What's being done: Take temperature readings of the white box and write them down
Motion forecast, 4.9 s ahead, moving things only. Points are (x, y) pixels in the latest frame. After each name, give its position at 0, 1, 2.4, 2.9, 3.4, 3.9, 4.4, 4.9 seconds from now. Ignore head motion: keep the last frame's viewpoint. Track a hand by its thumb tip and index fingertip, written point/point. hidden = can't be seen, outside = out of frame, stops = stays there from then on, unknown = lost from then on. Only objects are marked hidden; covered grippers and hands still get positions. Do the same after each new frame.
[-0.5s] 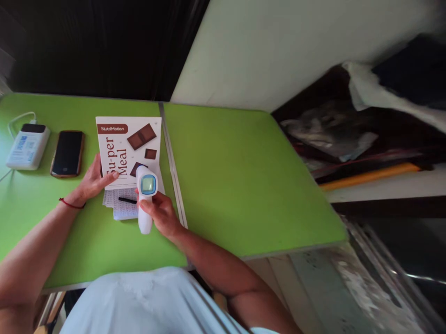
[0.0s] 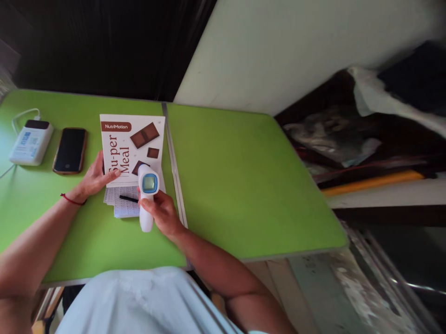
white Super Meal box: (132, 148) (132, 148) (73, 102) (113, 125) (127, 137) (130, 136) stops
white and blue infrared thermometer: (147, 195) (150, 194) hidden (189, 184) stops
black pen: (129, 199) (129, 199) (168, 165) (130, 205) (143, 208) (142, 201) (171, 194) (179, 182)
stack of printed paper sheets: (125, 202) (125, 202) (125, 202) (128, 228) (129, 227) (126, 217) stops
left hand: (119, 175)/(115, 153) (120, 176)/(116, 152) (82, 142)/(79, 130) (111, 155)/(103, 139) (118, 163)/(110, 139) (120, 161)/(114, 143) (107, 158)/(98, 166) (146, 221)/(152, 192)
right hand: (139, 200)/(142, 202) (143, 198)/(145, 198) (153, 155)/(148, 155) (120, 204)/(120, 193) (127, 222)/(126, 202) (128, 211)/(128, 192) (158, 185)/(148, 178) (160, 176)/(159, 176)

